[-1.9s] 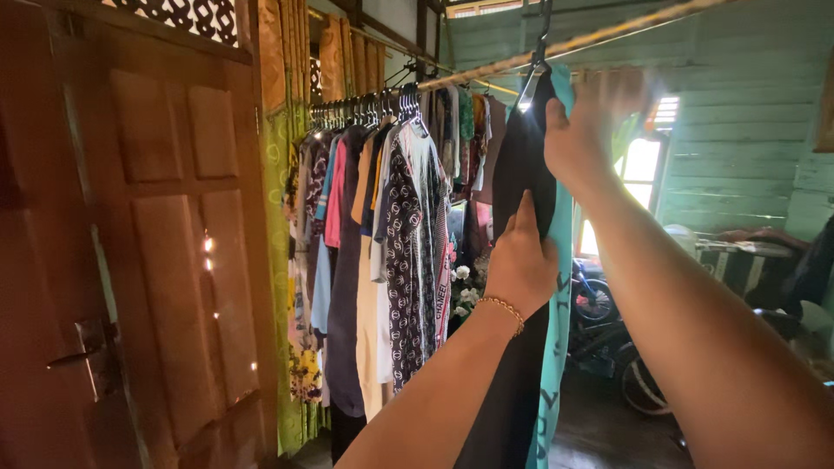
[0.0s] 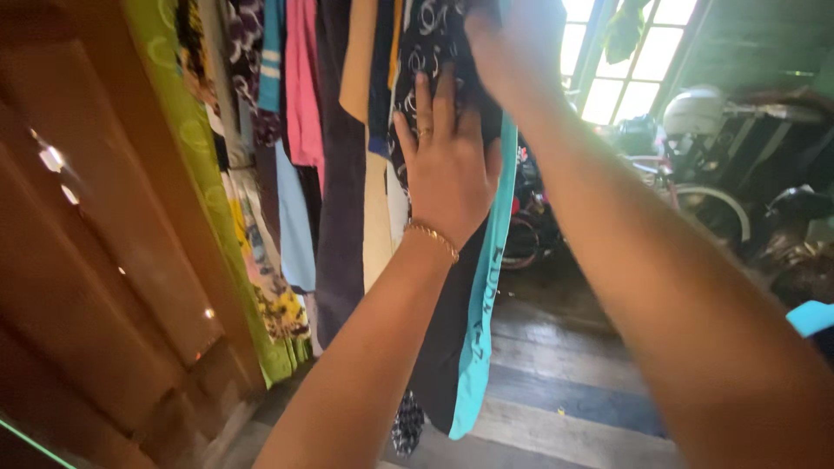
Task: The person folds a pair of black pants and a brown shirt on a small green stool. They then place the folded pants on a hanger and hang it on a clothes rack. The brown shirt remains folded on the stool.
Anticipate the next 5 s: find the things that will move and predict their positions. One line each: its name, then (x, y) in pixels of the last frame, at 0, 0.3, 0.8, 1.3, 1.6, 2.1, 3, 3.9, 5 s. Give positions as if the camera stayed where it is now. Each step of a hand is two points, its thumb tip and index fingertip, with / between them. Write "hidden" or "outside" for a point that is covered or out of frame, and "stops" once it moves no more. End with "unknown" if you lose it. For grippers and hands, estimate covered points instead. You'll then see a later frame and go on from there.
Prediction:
black pants with turquoise stripe: (476, 241) (501, 248) (480, 242) (427, 271) (416, 274) hidden hidden hidden hidden
left hand: (489, 147)/(472, 114) (495, 232)/(484, 191) (466, 380)/(461, 360) outside outside outside outside outside outside
right hand: (471, 8)/outside (484, 173)/(509, 151) (490, 410)/(494, 402) outside outside outside outside outside outside

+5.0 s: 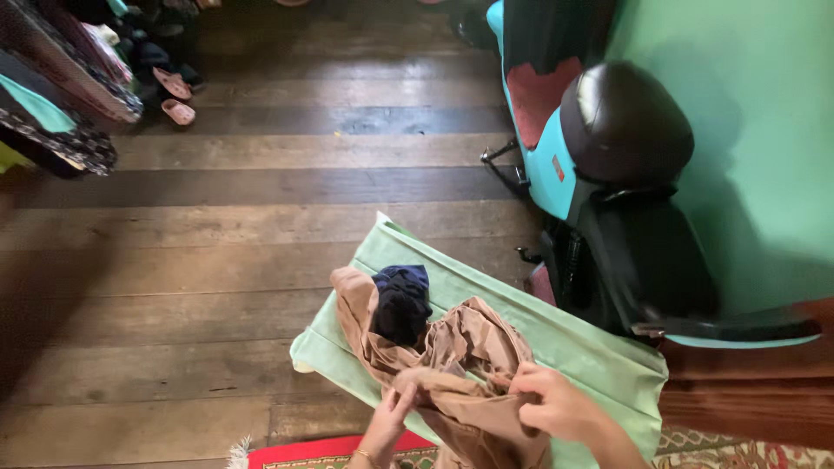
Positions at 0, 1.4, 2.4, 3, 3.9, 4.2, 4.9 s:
brown shirt: (463, 378) outside (503, 468) outside outside outside (552, 468)
left hand: (409, 390)/(418, 384) (548, 426)/(417, 462) (419, 430)/(443, 408) (447, 452)/(482, 438) outside outside/(486, 429) (426, 400)/(427, 400)
right hand: (528, 411)/(514, 403) (660, 320)/(581, 305) (552, 433)/(506, 380) outside/(521, 444) (568, 400)/(562, 393) (565, 377)/(555, 387) (561, 434)/(568, 433)

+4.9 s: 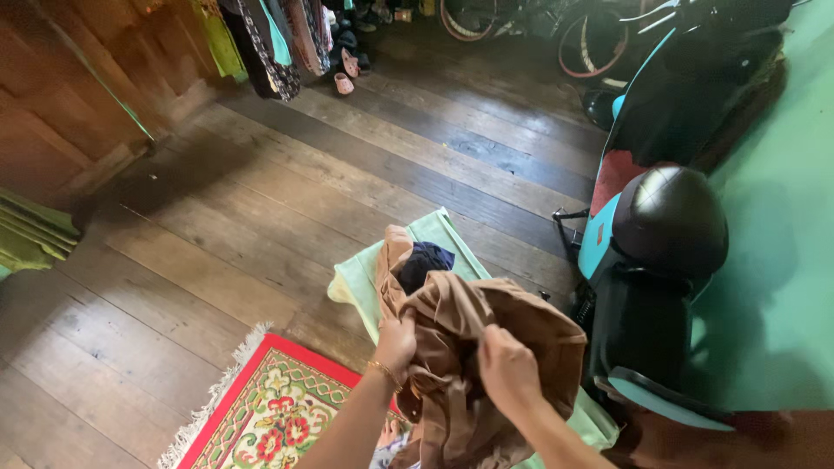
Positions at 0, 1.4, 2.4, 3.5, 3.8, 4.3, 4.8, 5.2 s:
brown shirt: (467, 365) (448, 359) (458, 352) (472, 360) (463, 368) (440, 343) (471, 343) (453, 350)
left hand: (410, 308)/(410, 316) (420, 316)/(418, 307) (443, 328)/(431, 307) (443, 296)/(442, 303) (430, 304)/(430, 313) (378, 281)/(378, 279) (426, 308)/(434, 294) (420, 307)/(423, 298)
right hand: (483, 341)/(488, 344) (489, 334)/(475, 316) (492, 301)/(488, 307) (497, 282)/(492, 272) (476, 317)/(467, 315) (495, 332)/(495, 328) (497, 309)/(493, 308) (498, 305)/(487, 293)

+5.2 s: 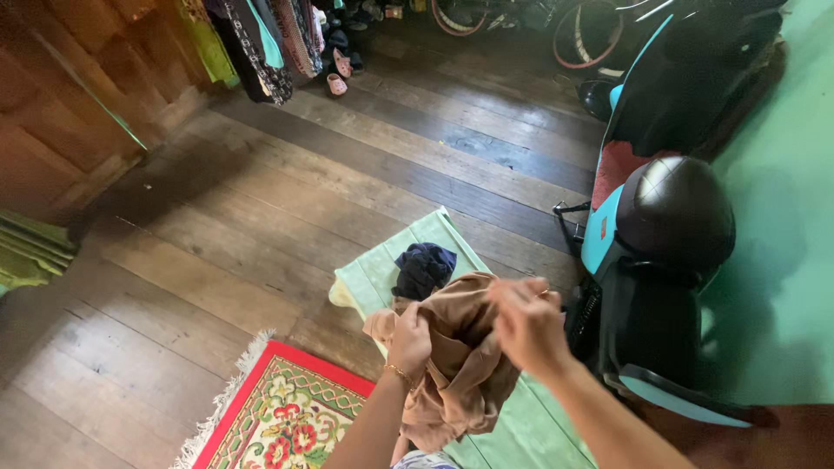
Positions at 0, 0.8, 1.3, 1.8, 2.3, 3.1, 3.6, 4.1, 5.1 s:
brown shirt: (456, 358) (444, 361) (448, 340) (457, 342) (450, 352) (450, 374) (460, 373) (460, 371) (477, 359)
left hand: (421, 314)/(424, 305) (402, 312)/(407, 308) (414, 291)/(401, 281) (442, 324)/(441, 346) (406, 322)/(412, 315) (399, 337)/(414, 330) (446, 355)/(410, 311) (423, 350)/(431, 334) (460, 312)/(459, 277)
right hand: (501, 312)/(489, 301) (484, 357)/(481, 351) (479, 325)/(478, 327) (479, 338)/(478, 337) (486, 370)/(482, 363) (490, 352)/(476, 324) (475, 301)/(466, 308) (474, 304)/(474, 292) (507, 272)/(514, 267)

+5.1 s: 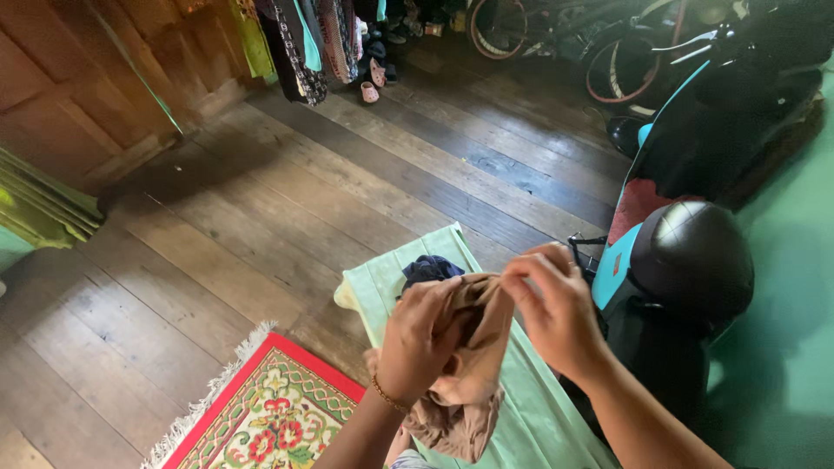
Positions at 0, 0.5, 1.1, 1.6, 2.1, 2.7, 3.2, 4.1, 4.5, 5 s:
brown shirt: (467, 358) (466, 357) (453, 358) (451, 362) (456, 366) (455, 365) (445, 364) (463, 343) (464, 350) (451, 348)
left hand: (456, 313)/(459, 279) (443, 292)/(452, 295) (424, 293)/(436, 297) (420, 305)/(426, 302) (451, 340)/(450, 304) (445, 327)/(446, 321) (402, 307)/(416, 307) (439, 281)/(442, 282) (427, 278)/(415, 267) (401, 265)/(415, 271)
right hand: (506, 280)/(513, 276) (502, 302)/(495, 296) (487, 322)/(473, 317) (483, 325)/(482, 316) (485, 318)/(485, 313) (467, 314)/(478, 304) (483, 328)/(483, 313) (491, 285)/(494, 286) (505, 287)/(505, 279) (510, 326)/(514, 316)

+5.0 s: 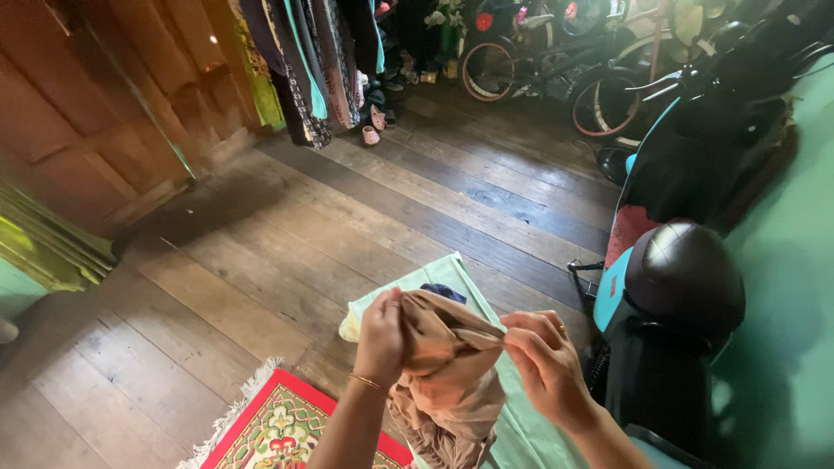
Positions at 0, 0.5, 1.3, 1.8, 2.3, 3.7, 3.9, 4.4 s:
brown shirt: (450, 371) (446, 378) (453, 376) (452, 368) (452, 367) (458, 362) (461, 354) (452, 392)
left hand: (400, 294)/(413, 299) (409, 288)/(415, 311) (434, 310)/(437, 329) (417, 304)/(436, 299) (418, 303)/(438, 312) (404, 284)/(427, 283) (415, 278)/(437, 283) (426, 327)/(428, 326)
right hand: (503, 346)/(506, 336) (472, 347)/(467, 337) (485, 336)/(482, 328) (479, 348)/(476, 337) (502, 306)/(490, 302) (498, 292)/(499, 281) (520, 266)/(521, 257) (481, 319)/(474, 311)

